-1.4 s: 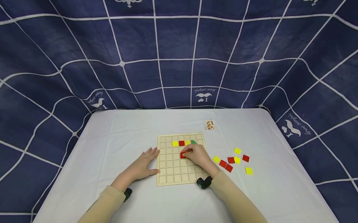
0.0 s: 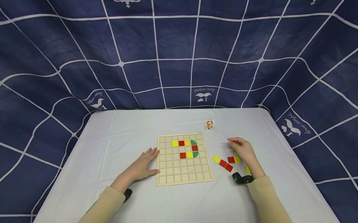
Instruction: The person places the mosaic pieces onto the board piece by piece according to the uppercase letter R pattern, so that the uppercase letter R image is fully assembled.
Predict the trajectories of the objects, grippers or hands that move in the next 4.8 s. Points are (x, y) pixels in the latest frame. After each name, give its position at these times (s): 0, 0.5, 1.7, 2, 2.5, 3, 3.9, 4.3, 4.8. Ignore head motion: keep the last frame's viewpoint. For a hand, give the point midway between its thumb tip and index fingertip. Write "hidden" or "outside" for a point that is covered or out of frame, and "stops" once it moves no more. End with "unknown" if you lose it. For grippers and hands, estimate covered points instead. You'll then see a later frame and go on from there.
yellow square tile: (237, 151) (237, 151) (211, 146) (196, 149) (178, 155) stops
right hand: (228, 142) (236, 150) (210, 147) (195, 149) (176, 155) (173, 157) (188, 150) (216, 149) (227, 160)

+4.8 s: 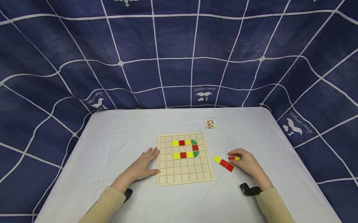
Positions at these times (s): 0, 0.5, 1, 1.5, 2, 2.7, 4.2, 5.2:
red square tile: (232, 159) (232, 158) (220, 150) (193, 149) (181, 149) (176, 149) stops
right hand: (228, 159) (229, 161) (217, 152) (192, 150) (178, 148) (174, 150) (215, 155) (221, 167)

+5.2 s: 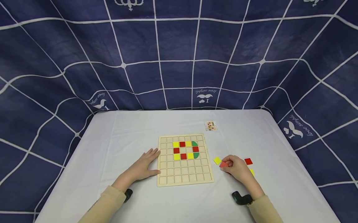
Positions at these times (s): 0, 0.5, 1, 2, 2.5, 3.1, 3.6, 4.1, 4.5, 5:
red square tile: (224, 165) (220, 163) (197, 162) (177, 164) stops
yellow square tile: (218, 161) (218, 161) (218, 161) (218, 161) (218, 161) (218, 161) (218, 161) (217, 159) (217, 159) (207, 155)
right hand: (221, 168) (218, 167) (196, 164) (174, 165) (174, 165) (178, 162) (208, 153) (215, 161) (215, 162) (206, 158)

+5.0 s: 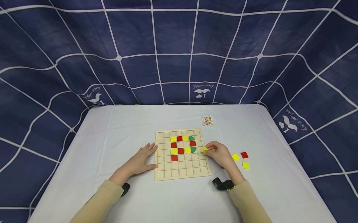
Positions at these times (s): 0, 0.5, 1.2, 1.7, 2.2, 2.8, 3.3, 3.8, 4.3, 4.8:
yellow square tile: (204, 150) (181, 158) (175, 164) stops
red square tile: (225, 166) (225, 166) (225, 166) (225, 166) (225, 166) (225, 166) (225, 165) (226, 165) (215, 162) (190, 164)
right hand: (203, 153) (179, 159) (172, 165) (172, 166) (175, 163) (214, 159) (223, 168) (224, 169) (212, 164) (187, 167)

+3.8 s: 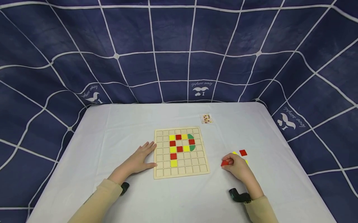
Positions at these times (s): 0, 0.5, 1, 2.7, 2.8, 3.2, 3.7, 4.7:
red square tile: (225, 163) (214, 160) (189, 162) (175, 171) stops
right hand: (223, 167) (211, 162) (186, 165) (172, 173) (172, 173) (177, 169) (211, 153) (233, 155)

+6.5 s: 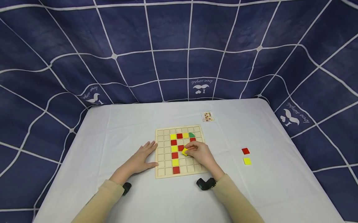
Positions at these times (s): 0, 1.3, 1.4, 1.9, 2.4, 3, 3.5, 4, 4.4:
right hand: (183, 152) (179, 154) (179, 155) (181, 153) (209, 146) (241, 145) (245, 150) (243, 153) (243, 153)

